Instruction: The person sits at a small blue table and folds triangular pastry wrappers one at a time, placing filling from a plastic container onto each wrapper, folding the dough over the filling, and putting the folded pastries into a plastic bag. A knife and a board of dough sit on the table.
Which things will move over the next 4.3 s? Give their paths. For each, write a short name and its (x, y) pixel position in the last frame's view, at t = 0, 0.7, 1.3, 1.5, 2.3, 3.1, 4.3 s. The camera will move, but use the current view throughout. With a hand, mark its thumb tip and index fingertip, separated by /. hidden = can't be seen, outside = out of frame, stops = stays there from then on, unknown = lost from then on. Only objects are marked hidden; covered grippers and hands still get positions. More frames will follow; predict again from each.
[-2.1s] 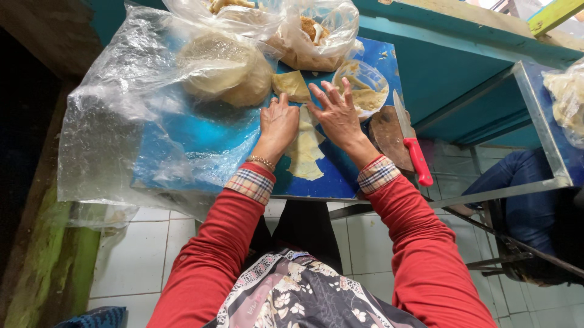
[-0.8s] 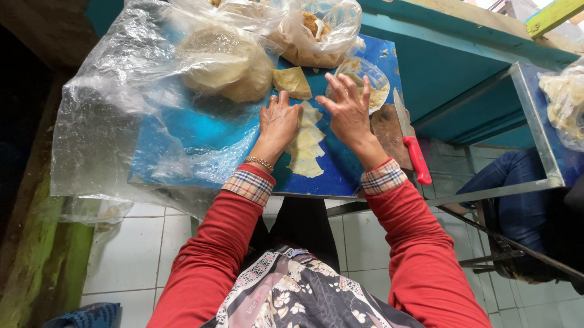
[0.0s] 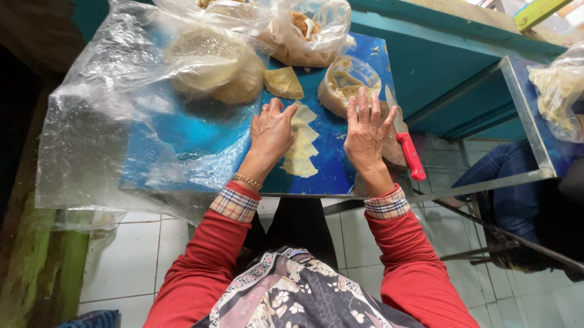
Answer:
small cream-colored spoon: (309, 27) (312, 34) hidden hidden (331, 30) (312, 159) (326, 29)
left hand: (285, 125)/(295, 108) (284, 176)/(289, 163) (288, 181)/(292, 168) (288, 181)/(293, 170) (281, 171)/(287, 163) (287, 175)/(300, 162) (288, 173)/(291, 162)
right hand: (355, 122)/(352, 99) (311, 31)/(319, 31) (320, 27)/(319, 28) (323, 30)/(317, 32) (348, 31)/(343, 34) (327, 158)/(324, 155) (340, 29)/(337, 30)

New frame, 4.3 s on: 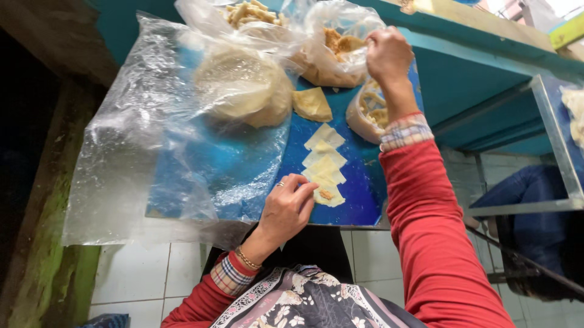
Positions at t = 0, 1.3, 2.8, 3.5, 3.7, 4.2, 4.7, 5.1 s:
triangular pastry wrapper: (328, 196) (325, 194) (319, 187) stops
left hand: (311, 197)/(315, 185) (309, 190)/(304, 189) (306, 178)/(308, 177) (304, 173)/(300, 171) (303, 173)/(300, 171) (307, 180)/(308, 178) (313, 178)/(313, 178) (315, 178)/(311, 175)
right hand: (368, 44)/(365, 45) (332, 195)/(340, 191) (322, 186)/(322, 183) (316, 185)/(318, 183) (315, 186)/(317, 183) (317, 185)/(318, 180) (317, 184)/(321, 180) (320, 191)/(322, 184)

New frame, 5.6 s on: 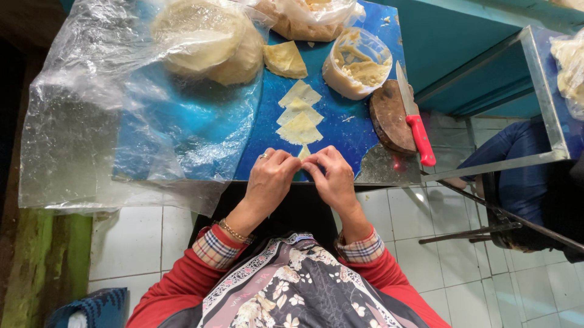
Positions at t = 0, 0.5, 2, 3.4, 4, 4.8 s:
left hand: (298, 166)/(296, 166) (299, 160)/(295, 160) (300, 157)/(299, 156) (300, 157)/(298, 143) (298, 156)/(293, 148) (297, 153)/(297, 140)
right hand: (306, 164)/(307, 160) (305, 165)/(309, 159) (308, 159)/(311, 152) outside (363, 76)/(365, 73) (348, 109)/(334, 93)

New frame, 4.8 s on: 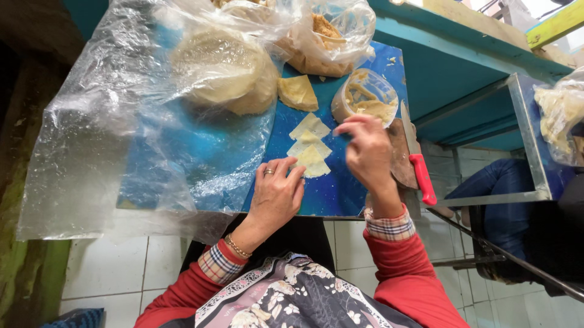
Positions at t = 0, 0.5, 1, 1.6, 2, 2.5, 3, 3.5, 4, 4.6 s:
triangular pastry wrapper: (310, 127) (310, 127) (308, 128) (307, 105) (310, 101) (287, 107) (289, 115) stops
small cream-colored spoon: (332, 40) (332, 40) (332, 40) (332, 40) (332, 40) (332, 40) (331, 39) (343, 36) (342, 113) (326, 160)
left hand: (302, 182)/(303, 169) (310, 178)/(306, 156) (310, 178)/(307, 157) (309, 178)/(308, 164) (293, 169)/(296, 159) (294, 172)/(298, 164) (300, 178)/(302, 171) (298, 176)/(301, 170) (288, 163)/(293, 153) (294, 173)/(307, 159)
right hand: (353, 142)/(341, 126) (326, 126)/(313, 114) (332, 143)/(312, 132) (331, 119)/(316, 106) (323, 125)/(316, 100) (295, 102)/(293, 93) (342, 42)/(343, 43) (364, 38)/(357, 44) (368, 118)/(361, 124) (344, 158)/(343, 156)

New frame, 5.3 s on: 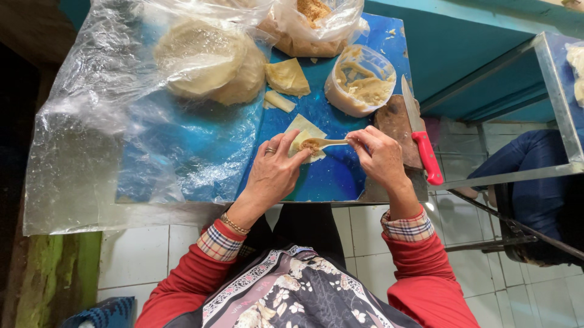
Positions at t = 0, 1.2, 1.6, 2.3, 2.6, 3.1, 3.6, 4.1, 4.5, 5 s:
triangular pastry wrapper: (309, 149) (309, 149) (305, 148) (302, 148) (303, 148) (305, 165) stops
left hand: (294, 166)/(308, 149) (290, 152)/(285, 149) (292, 147)/(287, 147) (291, 146)/(294, 141) (284, 147)/(290, 139) (299, 179)/(299, 175) (298, 168)/(295, 169) (300, 176)/(298, 174) (301, 162)/(298, 164) (303, 165)/(301, 167)
right hand: (351, 140)/(350, 137) (342, 95)/(341, 96) (318, 153)/(323, 149) (303, 158)/(303, 150) (308, 152)/(307, 150) (307, 169)/(309, 166) (304, 170)/(311, 167) (306, 173)/(308, 169) (309, 174)/(309, 169) (310, 174)/(313, 169)

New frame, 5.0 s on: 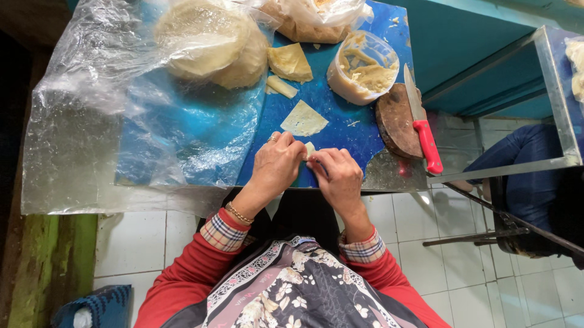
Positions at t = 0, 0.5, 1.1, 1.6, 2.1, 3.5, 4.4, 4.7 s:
triangular pastry wrapper: (309, 152) (308, 150) (309, 143) (301, 3) hidden hidden hidden hidden
left hand: (303, 154)/(301, 155) (302, 154)/(303, 154) (303, 149)/(303, 143) (301, 132)/(299, 128) (308, 144)/(311, 134) (364, 90)/(340, 41) (365, 85)/(342, 40) (363, 84)/(341, 40)
right hand: (310, 163)/(314, 157) (311, 157)/(313, 150) (311, 157)/(314, 140) (306, 26)/(304, 14) (390, 88)/(390, 58) (379, 104)/(381, 76) (379, 130)/(381, 94) (393, 105)/(404, 65)

